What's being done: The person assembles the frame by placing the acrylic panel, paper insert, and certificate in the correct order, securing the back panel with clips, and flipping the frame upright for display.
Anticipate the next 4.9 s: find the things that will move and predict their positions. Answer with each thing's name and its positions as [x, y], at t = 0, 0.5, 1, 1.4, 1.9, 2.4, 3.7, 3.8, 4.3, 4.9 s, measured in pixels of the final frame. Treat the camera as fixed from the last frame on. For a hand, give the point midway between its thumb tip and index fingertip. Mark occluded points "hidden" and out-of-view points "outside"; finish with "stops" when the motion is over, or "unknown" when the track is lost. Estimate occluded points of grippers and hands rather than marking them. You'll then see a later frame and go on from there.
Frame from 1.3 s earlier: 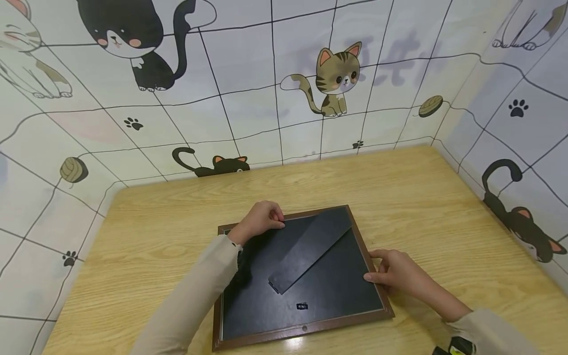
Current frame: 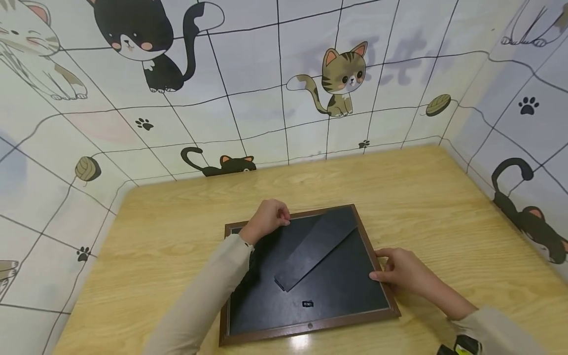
left hand: [293, 222] [293, 223] [298, 251] [302, 266] [298, 265] [292, 269] [260, 284] [253, 290] [223, 332] [230, 331]
right hand: [376, 266] [376, 265] [364, 226] [356, 220] [353, 209] [337, 214] [368, 229] [376, 239] [402, 295] [390, 308]

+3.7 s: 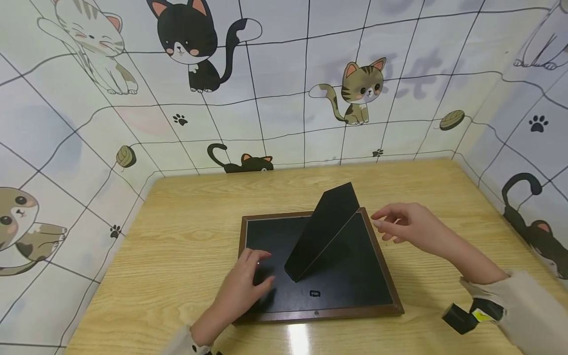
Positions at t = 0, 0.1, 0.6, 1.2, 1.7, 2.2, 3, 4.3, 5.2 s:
brown wooden picture frame with black stand: [313, 263] [313, 263] [313, 263] [313, 263] [315, 268] [319, 279] [325, 278] [329, 260] [326, 237]
left hand: [275, 269] [268, 274] [239, 310] [244, 311] [246, 318] [246, 328] [240, 313] [231, 276] [233, 253]
right hand: [378, 224] [385, 235] [407, 292] [395, 304] [400, 309] [421, 319] [443, 303] [458, 263] [439, 237]

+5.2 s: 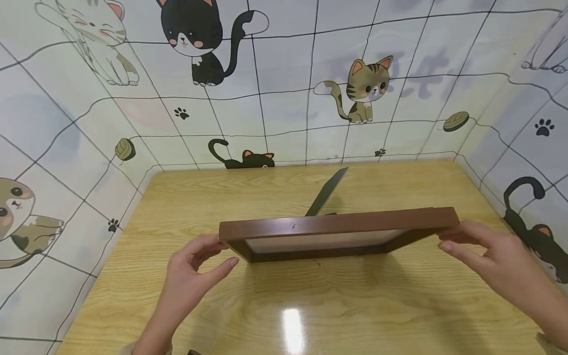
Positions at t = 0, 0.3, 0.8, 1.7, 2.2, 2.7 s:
left hand: [235, 252] [238, 240] [239, 231] [235, 231] [234, 228] unknown
right hand: [444, 239] [434, 232] [427, 217] stops

